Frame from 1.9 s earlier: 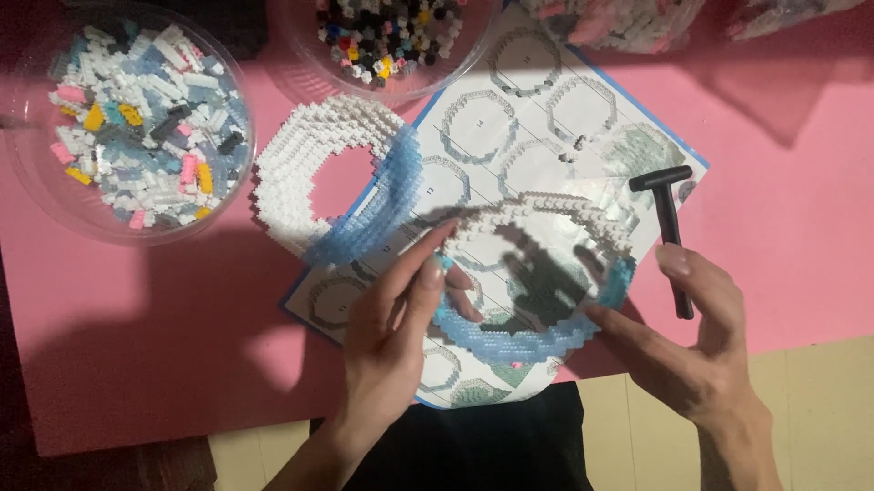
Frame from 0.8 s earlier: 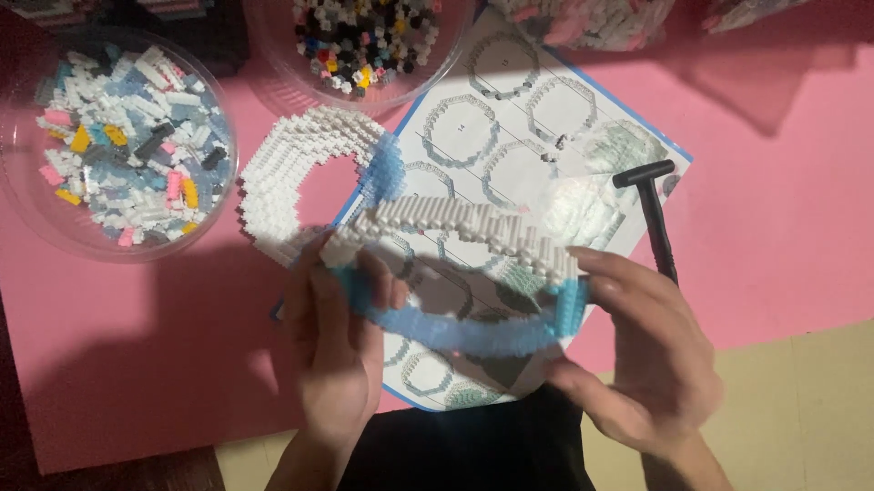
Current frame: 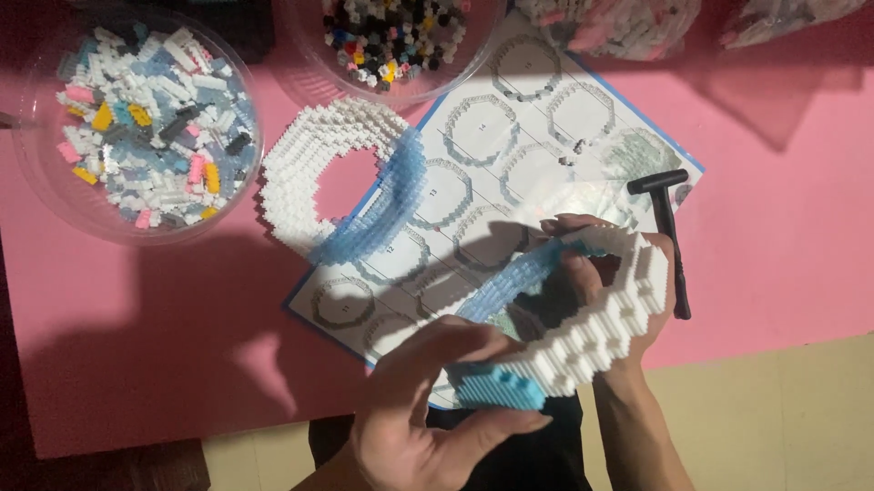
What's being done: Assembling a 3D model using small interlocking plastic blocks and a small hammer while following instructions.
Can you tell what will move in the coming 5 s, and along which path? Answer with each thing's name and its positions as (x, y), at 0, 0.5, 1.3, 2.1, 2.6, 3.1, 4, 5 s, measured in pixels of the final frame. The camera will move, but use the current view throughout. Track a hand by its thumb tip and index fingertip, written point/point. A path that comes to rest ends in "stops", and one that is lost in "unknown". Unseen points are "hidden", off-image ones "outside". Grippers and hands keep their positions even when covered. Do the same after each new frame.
thin blue and white block ring: (557, 316) (573, 316) (562, 275) (530, 246) (516, 233) (502, 229) (516, 249) (535, 321)
left hand: (531, 416)/(469, 333) (565, 427)/(561, 412) (480, 361)/(488, 360) (408, 288)/(401, 257) (387, 268)/(394, 227) (373, 263)/(374, 214) (389, 310)/(375, 229) (486, 409)/(483, 392)
right hand: (566, 251)/(580, 246) (593, 226)/(606, 219) (653, 274)/(692, 216) (658, 240)/(679, 240) (636, 241)/(659, 244) (614, 281)/(657, 254) (610, 319)/(645, 305) (615, 296)/(635, 276)

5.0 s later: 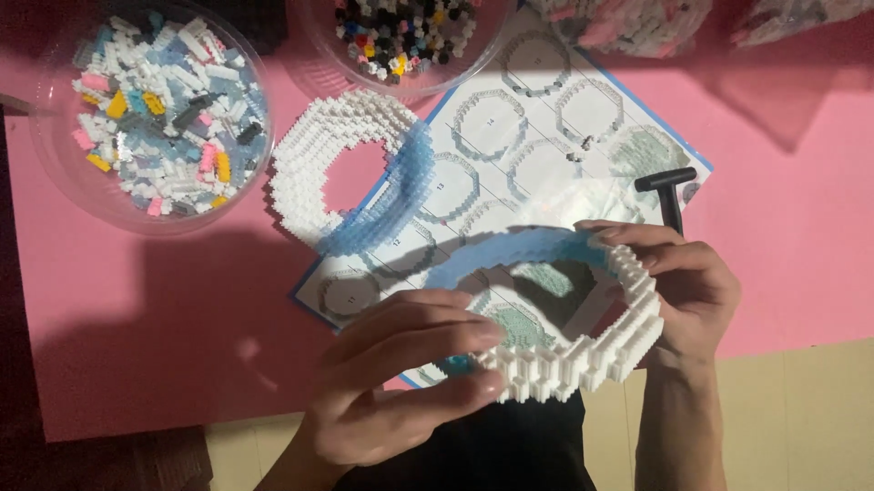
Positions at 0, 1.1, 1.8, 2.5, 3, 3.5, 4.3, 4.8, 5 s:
thin blue and white block ring: (544, 312) (518, 285) (499, 280) (520, 266) (530, 264) (521, 264) (514, 264) (525, 289) (527, 292)
left hand: (495, 395)/(493, 378) (422, 277)/(423, 247) (393, 281)/(383, 242) (442, 299)/(409, 223) (450, 313)/(426, 224) (406, 287)/(416, 214) (386, 284)/(425, 220) (478, 353)/(456, 246) (492, 365)/(462, 245)
right hand: (622, 291)/(643, 271) (657, 257)/(625, 249) (603, 301)/(624, 263) (621, 277)/(640, 244) (633, 262)/(636, 234) (635, 272)/(637, 240) (614, 260)/(611, 235) (566, 251)/(573, 236) (558, 249)/(561, 235)

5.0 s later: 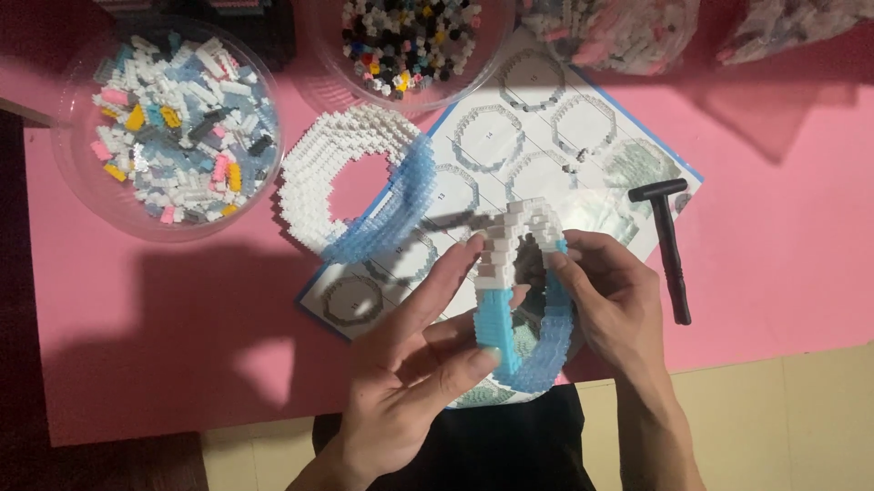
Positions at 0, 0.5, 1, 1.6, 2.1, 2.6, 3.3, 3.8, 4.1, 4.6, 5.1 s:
thin blue and white block ring: (524, 296) (532, 266) (523, 248) (515, 243) (516, 250) (506, 277) (523, 256) (534, 259) (516, 262) (522, 251) (534, 284)
left hand: (491, 363)/(462, 249) (452, 294)/(467, 250) (424, 277)/(423, 244) (438, 260)/(419, 231) (431, 249)/(409, 246) (389, 259)/(391, 256) (444, 262)/(429, 256) (451, 270)/(494, 310) (451, 277)/(486, 296) (471, 240)/(510, 270) (514, 323)/(523, 344)
right hand: (554, 256)/(557, 243) (588, 227)/(600, 213) (589, 219)/(608, 208) (593, 263)/(611, 208) (610, 281)/(617, 234) (598, 325)/(611, 276) (616, 244)/(608, 222) (587, 201)/(572, 216) (552, 203)/(549, 238) (585, 326)/(550, 300) (546, 327)/(550, 336)

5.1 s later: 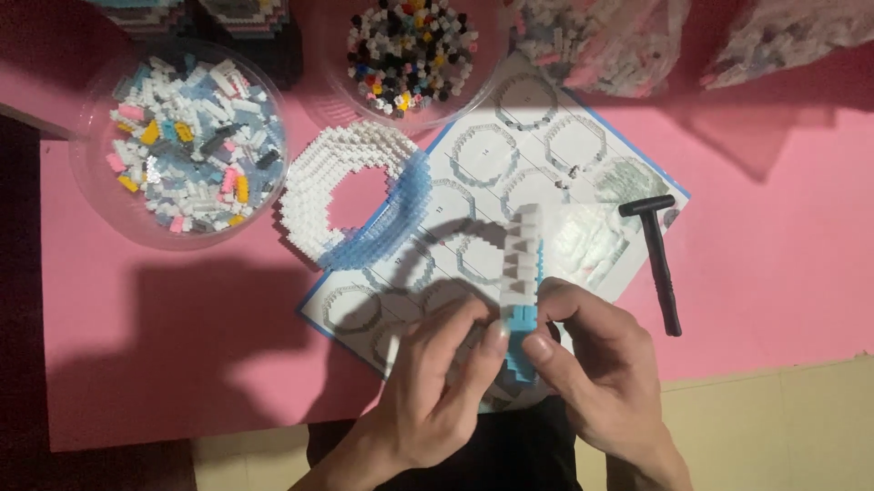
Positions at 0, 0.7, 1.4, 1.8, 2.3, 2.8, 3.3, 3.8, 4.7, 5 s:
thin blue and white block ring: (522, 293) (499, 274) (476, 270) (483, 269) (484, 274) (467, 261) (486, 272) (482, 282) (506, 268) (499, 267)
left hand: (501, 329)/(511, 350) (455, 307)/(473, 311) (409, 268)/(396, 326) (432, 305)/(409, 277) (434, 277)/(415, 303) (405, 261)/(426, 304) (422, 254)/(448, 303) (429, 259)/(437, 312) (531, 355)/(512, 343) (468, 311)/(466, 337)
right hand: (533, 334)/(538, 343) (476, 295)/(505, 346) (424, 310)/(470, 346) (433, 313)/(470, 356) (435, 316)/(464, 355) (418, 335)/(426, 318) (422, 335)/(448, 316) (428, 337)/(455, 336) (560, 246)/(543, 286) (527, 304)/(513, 313)

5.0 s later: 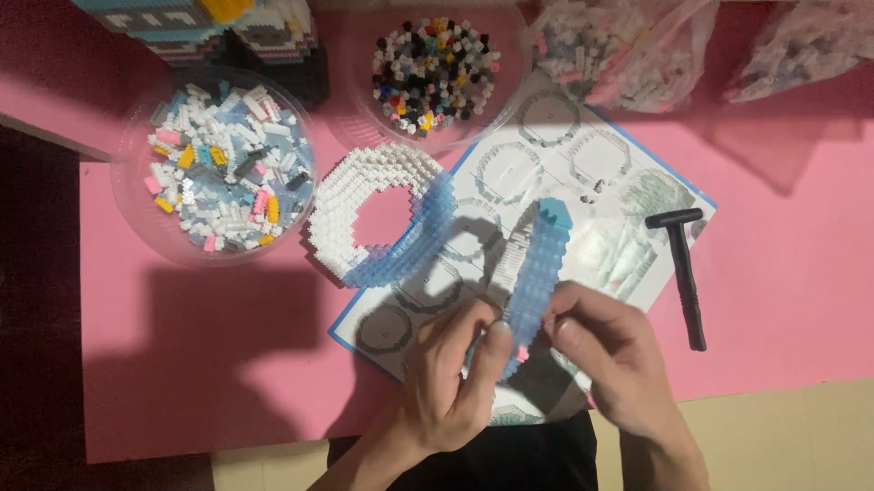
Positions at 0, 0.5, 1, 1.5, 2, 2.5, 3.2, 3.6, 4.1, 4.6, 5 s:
thin blue and white block ring: (530, 286) (531, 291) (527, 292) (529, 292) (530, 287) (509, 280) (521, 278) (529, 285) (537, 293) (537, 279) (540, 289)
left hand: (503, 332)/(498, 357) (514, 328)/(489, 361) (499, 317)/(480, 360) (502, 309)/(483, 355) (511, 321)/(498, 358) (482, 309)/(463, 357) (504, 314)/(491, 348) (501, 311)/(488, 350) (505, 320)/(500, 350) (518, 321)/(497, 353) (512, 325)/(514, 333)
right hand: (558, 324)/(543, 332) (537, 329)/(544, 367) (519, 323)/(525, 363) (526, 312)/(530, 353) (530, 351)/(551, 357) (549, 341)/(551, 370) (526, 331)/(537, 362) (528, 327)/(533, 356) (538, 336)/(536, 353) (549, 321)/(547, 350) (549, 323)/(550, 353)

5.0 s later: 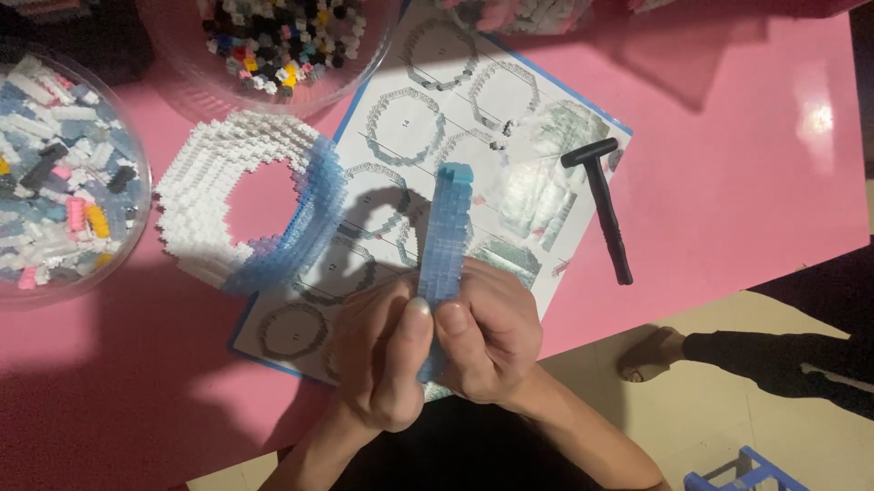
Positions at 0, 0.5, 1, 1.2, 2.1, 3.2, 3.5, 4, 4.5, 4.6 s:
thin blue and white block ring: (441, 266) (439, 264) (448, 261) (442, 259) (425, 280) (449, 292) (443, 312) (411, 293) (438, 282) (449, 291)
left hand: (416, 314)/(422, 320) (415, 305)/(418, 342) (434, 324)/(414, 292) (418, 318)/(416, 291) (403, 354)/(396, 356) (454, 407)/(445, 381) (408, 389)/(400, 340) (402, 267)/(390, 326) (439, 332)/(454, 341) (448, 352)/(452, 362)
right hand: (450, 310)/(464, 335) (445, 311)/(455, 333) (461, 301)/(467, 330) (449, 306)/(462, 332) (456, 295)/(469, 328) (476, 350)/(457, 326) (440, 396)/(455, 370) (422, 397)/(465, 377) (489, 333)/(479, 311) (495, 326)/(481, 300)

